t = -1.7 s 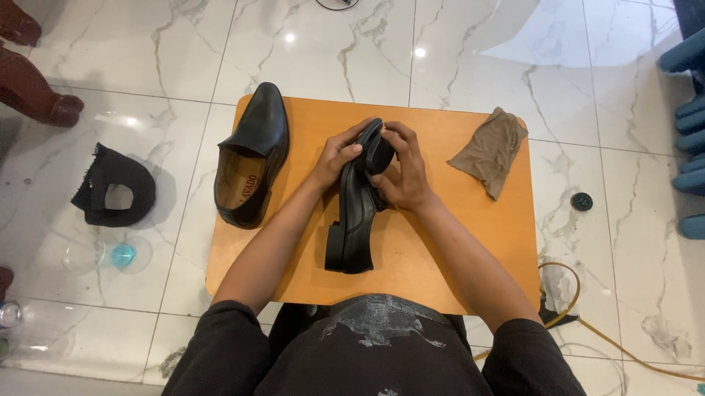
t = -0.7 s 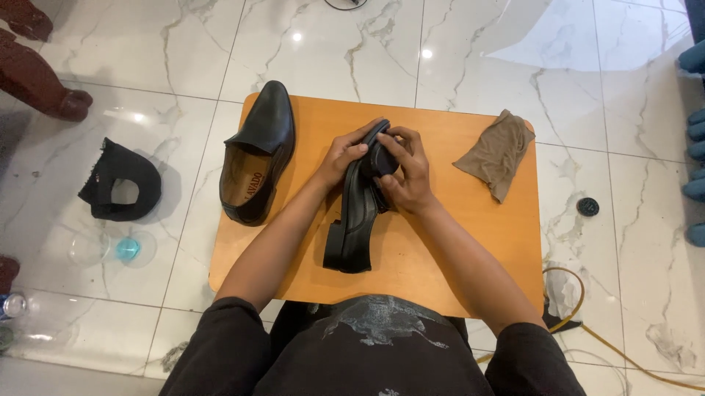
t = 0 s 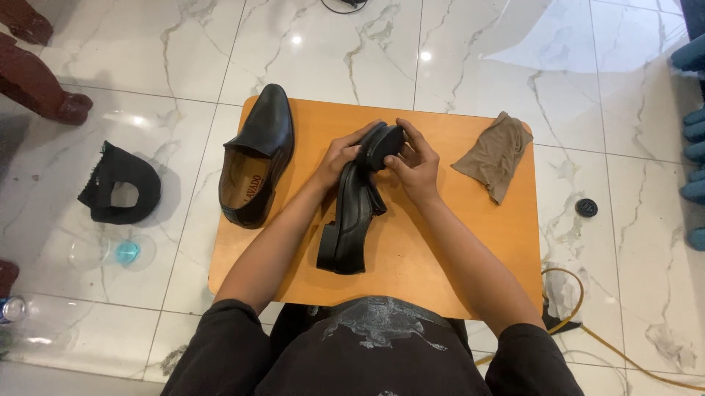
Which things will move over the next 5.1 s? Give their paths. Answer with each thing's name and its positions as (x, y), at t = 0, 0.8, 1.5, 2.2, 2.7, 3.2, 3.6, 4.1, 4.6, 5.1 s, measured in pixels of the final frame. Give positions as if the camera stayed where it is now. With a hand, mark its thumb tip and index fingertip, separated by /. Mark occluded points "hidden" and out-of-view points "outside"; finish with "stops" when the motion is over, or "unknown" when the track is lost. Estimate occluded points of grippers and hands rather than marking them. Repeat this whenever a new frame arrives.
black leather loafer: (352, 205) (356, 203) (360, 194) (365, 196) (365, 196) (360, 199) (352, 205) (351, 205) (340, 198) (338, 197)
black oval shoe brush: (384, 147) (382, 155) (383, 177) (386, 169) (387, 166) (380, 155) (378, 164) (377, 160) (381, 143) (382, 145)
left hand: (361, 144)/(379, 119) (364, 142)/(378, 118) (351, 134)/(357, 108) (362, 133)/(361, 109) (364, 132)/(364, 110) (360, 135)/(370, 113) (362, 143)/(376, 122) (362, 143)/(377, 121) (350, 139)/(372, 117) (349, 141)/(374, 121)
right hand: (387, 157)/(403, 120) (387, 163)/(393, 127) (390, 180)/(378, 143) (395, 174)/(383, 136) (392, 173)/(386, 134) (384, 163)/(388, 129) (380, 176)/(383, 135) (380, 172)/(388, 132) (389, 151)/(396, 120) (385, 151)/(397, 118)

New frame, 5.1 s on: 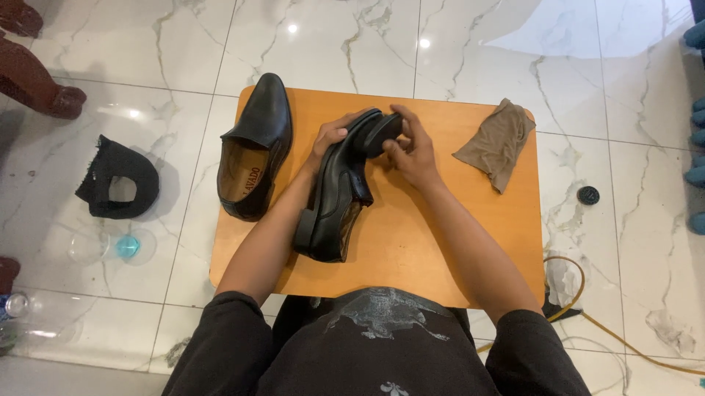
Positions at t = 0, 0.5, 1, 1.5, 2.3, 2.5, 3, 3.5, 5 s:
black leather loafer: (337, 188) (333, 185) (341, 186) (346, 176) (342, 163) (341, 162) (339, 160) (344, 161) (358, 171)
black oval shoe brush: (381, 134) (384, 127) (396, 125) (382, 140) (385, 137) (382, 139) (380, 141) (382, 149) (383, 153)
left hand: (347, 131)/(372, 109) (337, 127)/(365, 113) (351, 146)/(376, 124) (351, 153)/(373, 104) (339, 137)/(358, 95) (339, 132)/(357, 92) (334, 133)/(348, 94) (340, 131)/(352, 97) (340, 120)/(346, 91)
right hand: (385, 140)/(396, 106) (393, 134)/(399, 105) (409, 129)/(408, 98) (384, 160)/(393, 119) (408, 134)/(381, 121) (400, 136)/(378, 126) (399, 140)/(376, 125) (399, 154)/(380, 135) (394, 161)/(380, 132)

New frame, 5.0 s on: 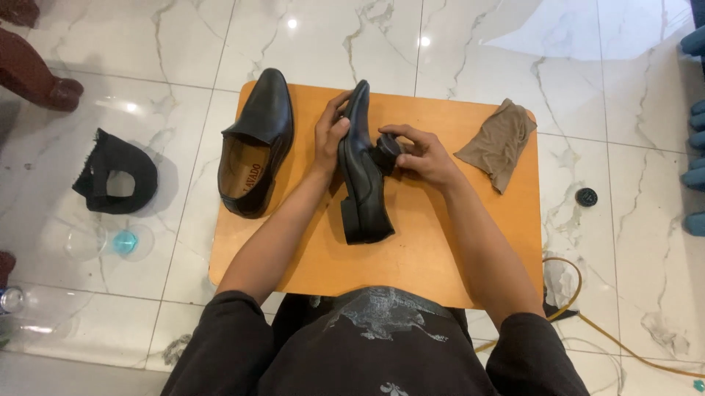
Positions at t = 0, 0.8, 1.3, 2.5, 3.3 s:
black oval shoe brush: (387, 153) (386, 141) (381, 167) (347, 221) (425, 161)
left hand: (345, 118)/(350, 89) (356, 121)/(366, 99) (367, 132)/(368, 108) (369, 136)/(373, 112) (363, 136)/(369, 112)
right hand: (398, 161)/(384, 132) (394, 143)/(386, 118) (366, 189)/(382, 151) (333, 260)/(328, 225) (591, 229)/(595, 242)

